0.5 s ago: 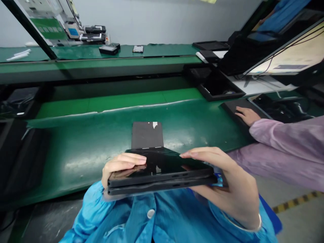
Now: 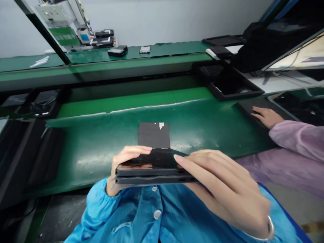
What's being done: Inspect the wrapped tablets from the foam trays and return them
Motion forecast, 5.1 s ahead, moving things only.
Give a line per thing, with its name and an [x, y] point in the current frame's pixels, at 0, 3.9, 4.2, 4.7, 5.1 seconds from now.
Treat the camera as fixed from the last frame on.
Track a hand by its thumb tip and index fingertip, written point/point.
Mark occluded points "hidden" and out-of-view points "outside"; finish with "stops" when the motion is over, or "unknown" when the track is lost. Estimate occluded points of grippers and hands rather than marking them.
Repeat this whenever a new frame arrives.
gray tablet in clear wrap: [154, 180] [161, 166] [173, 174] [169, 181] [187, 179]
black tablet in clear wrap: [154, 164] [158, 158] [167, 162] [161, 165] [186, 166]
left hand: [138, 175]/[137, 154] [115, 167]/[113, 161] [146, 174]/[145, 164] [137, 152]/[140, 151] [120, 169]/[116, 163]
right hand: [186, 171]/[178, 162] [168, 150]/[162, 137] [181, 169]/[176, 160] [185, 177]/[179, 172] [200, 159]/[199, 159]

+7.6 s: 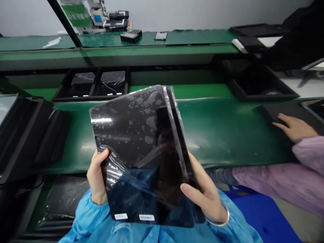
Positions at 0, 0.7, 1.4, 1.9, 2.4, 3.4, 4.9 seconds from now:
gray tablet in clear wrap: [182, 152] [191, 159] [191, 158] [170, 151] [170, 143] [202, 140] [226, 120]
black tablet in clear wrap: [142, 159] [147, 162] [146, 162] [145, 150] [145, 143] [200, 135] [228, 113]
black two-slot foam tray: [96, 84] [96, 84] [96, 84] [96, 84] [96, 84] [96, 84] [134, 85]
wrapped tablet with white labels: [82, 84] [82, 84] [82, 84] [82, 84] [82, 84] [82, 84] [117, 77]
wrapped tablet with white labels: [112, 82] [112, 82] [112, 82] [112, 82] [112, 82] [112, 82] [156, 81]
right hand: [182, 182]/[188, 150] [189, 182]/[192, 148] [188, 181]/[191, 146] [172, 159]/[176, 141] [172, 151]/[174, 139] [217, 130]/[222, 122] [208, 128]/[204, 120]

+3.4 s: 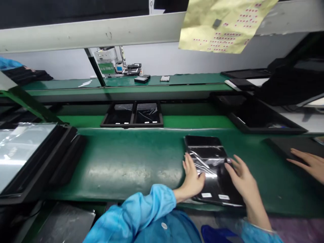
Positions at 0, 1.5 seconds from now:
gray tablet in clear wrap: [212, 174] [233, 153]
black tablet in clear wrap: [209, 167] [235, 146]
black two-slot foam tray: [134, 114] [146, 119]
wrapped tablet with white labels: [122, 113] [131, 117]
wrapped tablet with white labels: [148, 113] [165, 116]
left hand: [207, 176]/[189, 155] [148, 129]/[148, 129]
right hand: [226, 163]/[231, 155] [216, 161]/[211, 151]

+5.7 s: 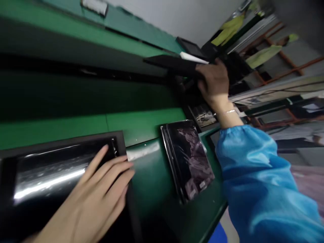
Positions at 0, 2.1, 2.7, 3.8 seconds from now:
gray tablet in clear wrap: [177, 165] [189, 179] [191, 199] [179, 227]
right hand: [200, 79]/[196, 68] [208, 227]/[205, 222] outside outside

